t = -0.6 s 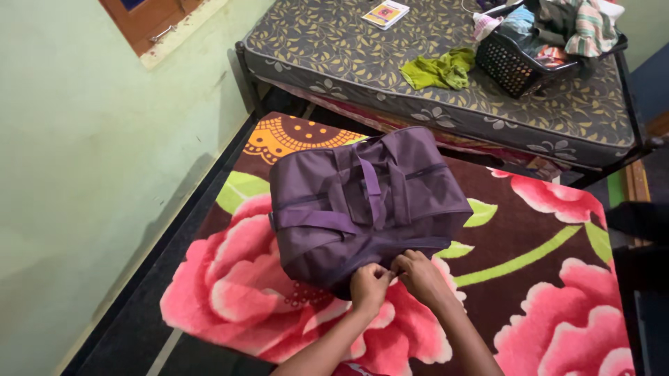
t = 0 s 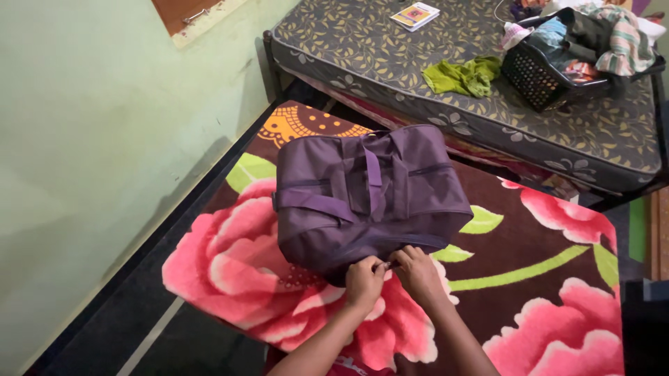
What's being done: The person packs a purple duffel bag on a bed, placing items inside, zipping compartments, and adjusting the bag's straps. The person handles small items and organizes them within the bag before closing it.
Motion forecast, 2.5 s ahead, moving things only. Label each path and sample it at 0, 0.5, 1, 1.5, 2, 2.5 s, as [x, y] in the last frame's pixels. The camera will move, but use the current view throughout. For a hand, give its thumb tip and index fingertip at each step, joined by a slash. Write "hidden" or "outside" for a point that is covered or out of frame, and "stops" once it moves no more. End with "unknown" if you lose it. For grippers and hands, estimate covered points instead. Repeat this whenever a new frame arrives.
left hand: [385, 263]/[383, 267] [341, 275]/[338, 278] [321, 280]/[320, 286] [314, 274]/[309, 278] [324, 274]/[310, 274] [350, 270]/[347, 258]
right hand: [396, 270]/[392, 260] [383, 269]/[378, 258] [370, 266]/[365, 261] [371, 271]/[368, 264] [370, 272]/[368, 265] [367, 266]/[365, 250]

